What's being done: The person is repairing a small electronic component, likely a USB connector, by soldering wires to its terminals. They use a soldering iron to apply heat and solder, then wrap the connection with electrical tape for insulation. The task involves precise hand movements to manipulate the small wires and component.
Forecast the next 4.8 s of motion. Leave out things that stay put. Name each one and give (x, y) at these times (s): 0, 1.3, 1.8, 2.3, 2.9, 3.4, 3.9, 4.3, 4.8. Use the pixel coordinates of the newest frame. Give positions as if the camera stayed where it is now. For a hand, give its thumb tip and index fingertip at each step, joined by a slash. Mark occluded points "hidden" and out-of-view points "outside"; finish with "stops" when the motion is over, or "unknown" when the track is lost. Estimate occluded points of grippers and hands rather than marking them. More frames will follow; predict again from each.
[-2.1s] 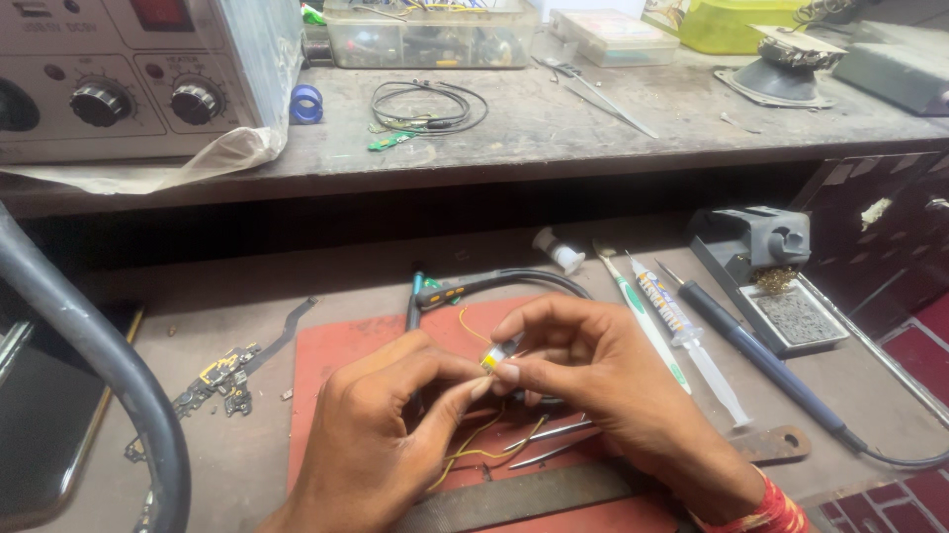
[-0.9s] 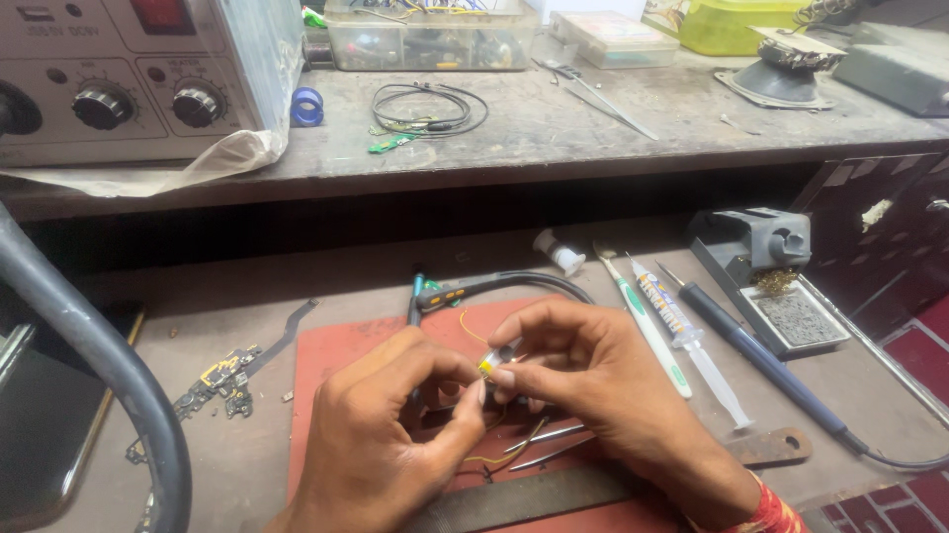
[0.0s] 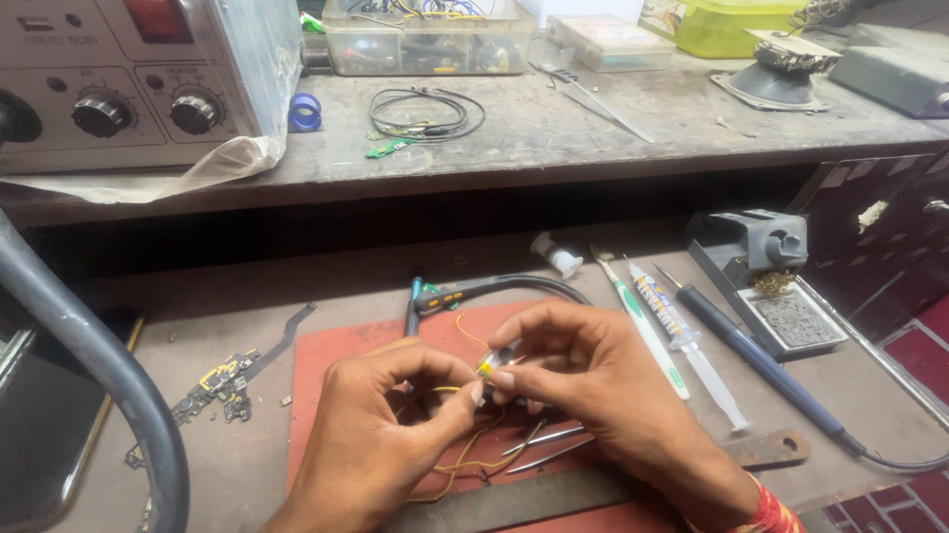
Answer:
small silver battery with yellow tape: (494, 361) (493, 359) (497, 347) (503, 340) (477, 371) (474, 363) (471, 355) stops
left hand: (476, 394)/(481, 383) (466, 380)/(475, 372) (445, 387)/(477, 365) (445, 380)/(466, 341) (445, 368)/(459, 316) (441, 334)/(466, 310) (430, 331)/(462, 332) (423, 337)/(449, 339) (448, 340)/(464, 331)
right hand: (504, 373)/(495, 352) (510, 365)/(497, 346) (518, 345)/(497, 329) (519, 342)/(485, 323) (497, 418)/(478, 367) (476, 414)/(477, 386) (480, 396)/(478, 384) (482, 384)/(482, 378) (490, 371)/(487, 370)

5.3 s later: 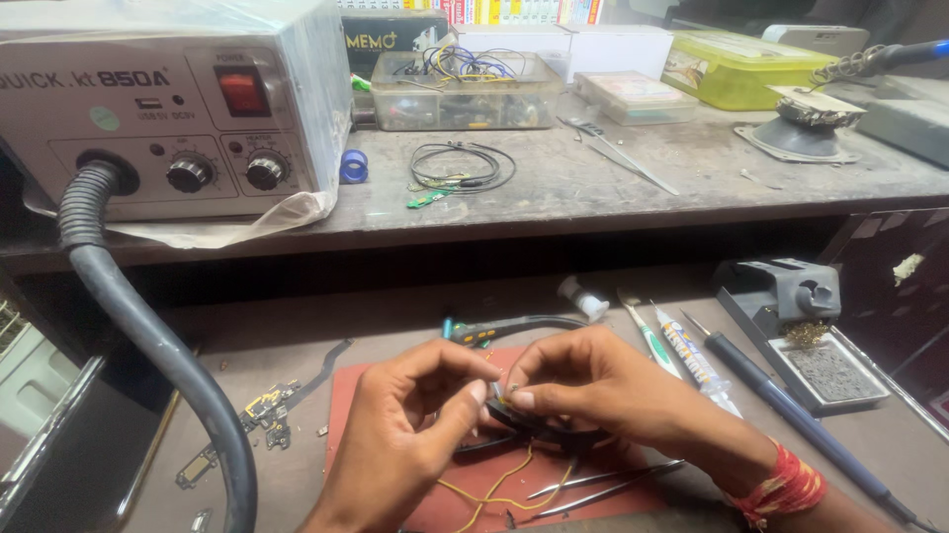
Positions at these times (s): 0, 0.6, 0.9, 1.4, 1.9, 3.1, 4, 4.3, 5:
left hand: (482, 392)/(497, 382) (490, 387)/(498, 382) (492, 388)/(497, 384) (489, 391)/(498, 371) (490, 394)/(496, 379) (500, 410)/(505, 378) (500, 408)/(497, 373) (499, 411)/(503, 396) (494, 403)/(491, 380)

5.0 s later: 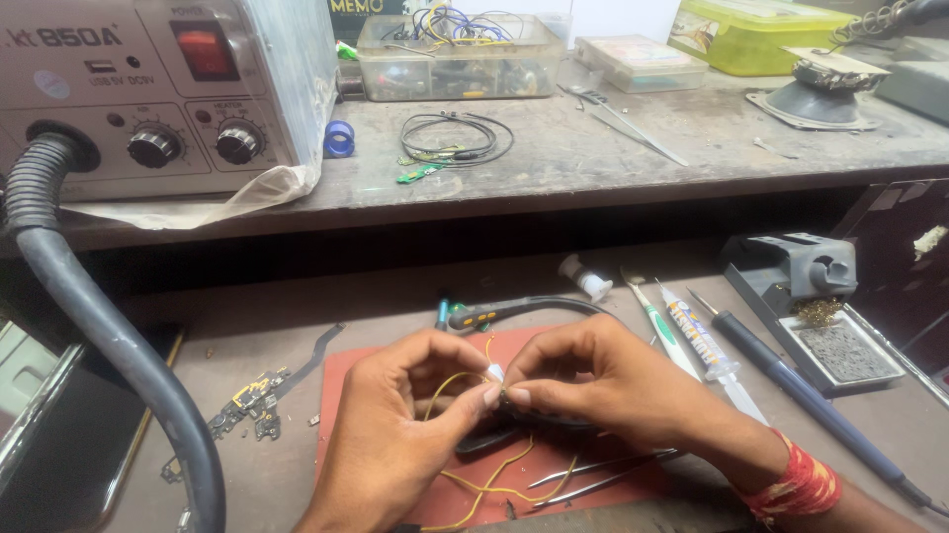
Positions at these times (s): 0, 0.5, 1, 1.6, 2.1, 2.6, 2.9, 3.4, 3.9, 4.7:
left hand: (491, 391)/(487, 366) (492, 393)/(477, 370) (492, 395)/(477, 365) (495, 395)/(468, 373) (485, 388)/(464, 361) (485, 390)/(446, 366) (484, 391)/(441, 363) stops

